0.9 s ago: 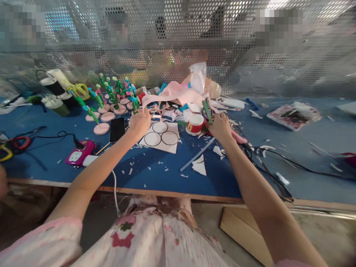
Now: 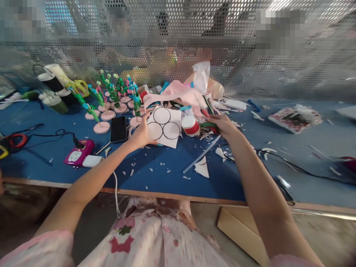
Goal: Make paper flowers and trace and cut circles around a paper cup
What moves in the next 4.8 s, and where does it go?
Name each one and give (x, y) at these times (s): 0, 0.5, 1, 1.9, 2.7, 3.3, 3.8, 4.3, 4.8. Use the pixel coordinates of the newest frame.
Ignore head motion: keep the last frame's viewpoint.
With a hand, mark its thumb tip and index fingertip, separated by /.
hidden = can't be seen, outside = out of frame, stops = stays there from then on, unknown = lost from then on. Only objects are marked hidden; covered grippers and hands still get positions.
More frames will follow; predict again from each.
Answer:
white sheet with traced circles: (164, 126) (163, 116) (166, 126) (169, 135) (169, 139) stops
red and black utility knife: (208, 111) (222, 97) (216, 109) (204, 135) (198, 130) (213, 120) (213, 123) (218, 119) (201, 140)
small white paper scrap: hidden hidden hidden (175, 129) (175, 129) (177, 124) (177, 102) (174, 115) (174, 115)
left hand: (158, 144)/(151, 113) (162, 136)/(153, 113) (165, 143)/(155, 120) (166, 156)/(158, 126) (183, 123)/(183, 118) (177, 137)/(178, 118) (176, 109)/(174, 89) (167, 124)/(171, 108) (161, 153)/(162, 124)
right hand: (202, 118)/(204, 118) (215, 109)/(219, 101) unknown

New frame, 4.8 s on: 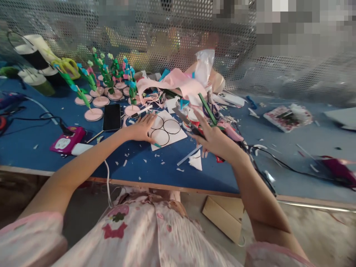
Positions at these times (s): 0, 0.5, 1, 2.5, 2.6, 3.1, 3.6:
white sheet with traced circles: (165, 130) (164, 130) (165, 122) (161, 131) stops
red and black utility knife: (197, 133) (192, 147) (198, 120) (194, 135) (193, 143) (189, 144) (189, 143)
left hand: (156, 144)/(158, 115) (159, 147)/(159, 115) (159, 148)/(159, 107) (157, 152)/(158, 118) (157, 152)/(159, 119) stops
right hand: (190, 136)/(193, 114) (187, 147)/(183, 133) (187, 123)/(189, 120) (187, 139)/(182, 123) (185, 143)/(178, 129) (182, 145)/(174, 133) (184, 144)/(174, 133)

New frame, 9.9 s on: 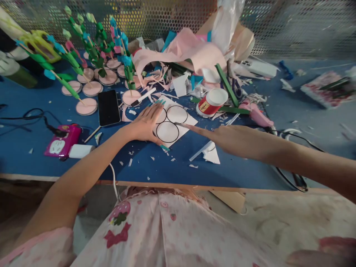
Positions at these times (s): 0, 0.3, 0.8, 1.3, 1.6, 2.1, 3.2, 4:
white sheet with traced circles: (170, 122) (170, 122) (170, 123) (170, 123) (170, 123) (171, 122) (181, 133) (175, 124)
red and black utility knife: (208, 134) (208, 134) (206, 136) (208, 139) (211, 142) (232, 155) (203, 109) (215, 136)
right hand: (232, 137)/(188, 126) (230, 138)/(188, 126) (228, 141)/(188, 126) (229, 145)/(191, 128) (233, 150)/(197, 131) (234, 155)/(214, 138) (191, 109)/(190, 99) (206, 136)/(190, 119)

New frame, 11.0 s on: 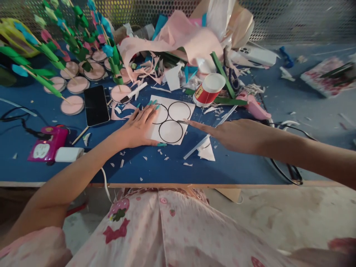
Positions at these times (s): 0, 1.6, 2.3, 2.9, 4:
white sheet with traced circles: (170, 121) (162, 99) (165, 82) (174, 96) (154, 90)
red and black utility knife: (210, 131) (235, 121) (185, 122) stops
left hand: (160, 144)/(160, 108) (138, 117)/(159, 104) (136, 112)/(161, 104) (146, 120)/(169, 119) (149, 114)/(149, 100)
right hand: (227, 136)/(189, 123) (219, 117)/(219, 90) (232, 53)/(192, 66) (202, 83)/(194, 75) (197, 87)/(195, 78)

